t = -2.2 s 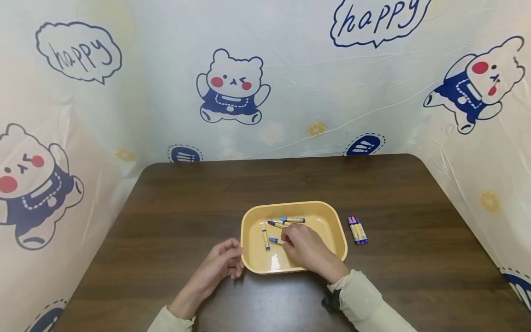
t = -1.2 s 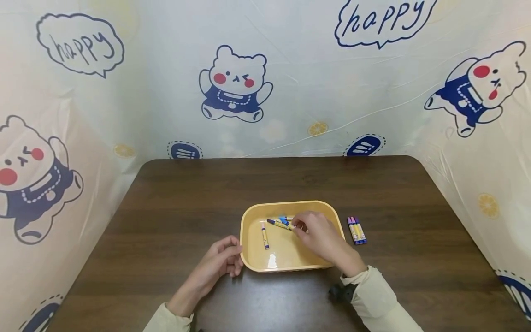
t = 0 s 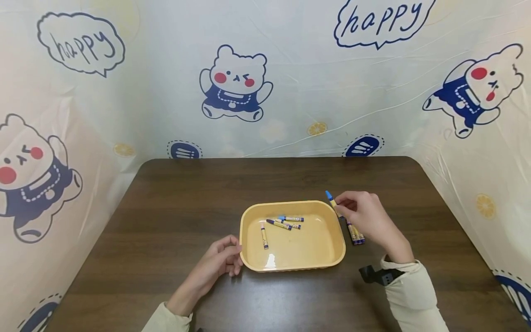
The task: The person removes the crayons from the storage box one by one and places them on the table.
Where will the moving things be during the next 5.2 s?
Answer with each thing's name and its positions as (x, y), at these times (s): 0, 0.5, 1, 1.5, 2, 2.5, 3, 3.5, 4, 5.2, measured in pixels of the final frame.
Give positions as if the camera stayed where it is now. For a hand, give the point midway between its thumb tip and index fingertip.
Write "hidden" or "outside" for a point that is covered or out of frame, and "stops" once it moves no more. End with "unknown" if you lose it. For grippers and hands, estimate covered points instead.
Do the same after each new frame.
blue crayon: (335, 205) (358, 205) (365, 224) (365, 228) stops
right hand: (328, 207) (351, 209) (358, 227) (360, 229) (358, 230) (357, 230) (358, 231) (360, 231) (361, 225) (313, 212)

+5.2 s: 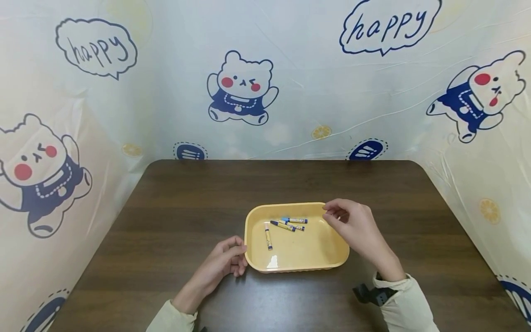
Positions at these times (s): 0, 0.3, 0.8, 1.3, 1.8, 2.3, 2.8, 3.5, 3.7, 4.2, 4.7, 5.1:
pale pink crayon: (268, 236) (268, 236) (268, 236) (268, 236) (268, 239) (269, 241) (271, 241) (272, 241) (271, 241) (264, 235) (276, 216) (287, 211)
right hand: (317, 214) (295, 218) (264, 227) (260, 233) (259, 235) (257, 237) (260, 237) (265, 240) (264, 237) (252, 234) (268, 212) (279, 208)

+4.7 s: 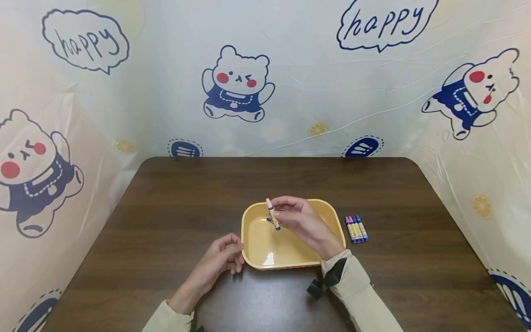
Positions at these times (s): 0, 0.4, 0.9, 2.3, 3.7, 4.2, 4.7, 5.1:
pale pink crayon: (273, 214) (284, 209) (332, 207) (371, 224) (364, 226) stops
right hand: (265, 210) (276, 206) (321, 202) (362, 223) (351, 227) stops

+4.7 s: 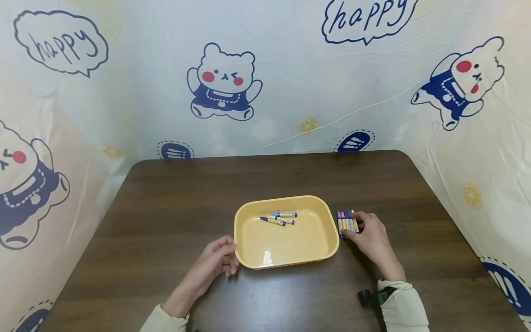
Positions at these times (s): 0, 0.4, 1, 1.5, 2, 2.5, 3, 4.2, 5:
light blue crayon: (285, 214) (285, 214) (285, 214) (285, 214) (285, 214) (285, 214) (282, 215) (284, 224) (284, 226)
right hand: (341, 224) (340, 224) (344, 224) (348, 219) (329, 208) (288, 209) (278, 214) (276, 227) (279, 228)

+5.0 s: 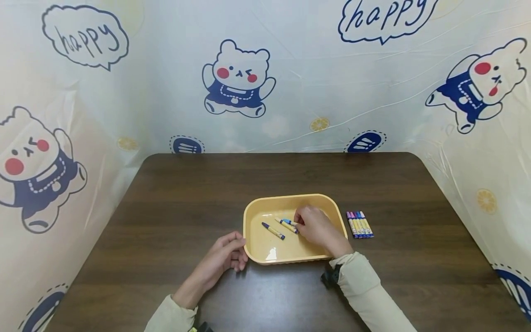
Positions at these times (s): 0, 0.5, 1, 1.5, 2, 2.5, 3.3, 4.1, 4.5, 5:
light blue crayon: (293, 224) (298, 214) (299, 206) (298, 205) (309, 199) (347, 203) (373, 218) (370, 225) stops
right hand: (287, 226) (290, 215) (289, 206) (290, 205) (302, 201) (340, 203) (367, 218) (364, 223) (363, 224) (367, 220)

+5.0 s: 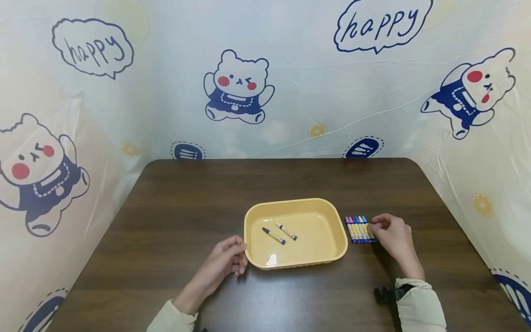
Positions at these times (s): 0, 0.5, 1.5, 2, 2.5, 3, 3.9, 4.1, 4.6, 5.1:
cream crayon: (286, 231) (286, 231) (286, 231) (286, 230) (286, 232) (287, 232) (287, 231) (288, 231) (296, 218) (308, 210)
right hand: (365, 224) (357, 212) (287, 217) (282, 226) (283, 234) (281, 234) (279, 232) (279, 231) (290, 221) (301, 213)

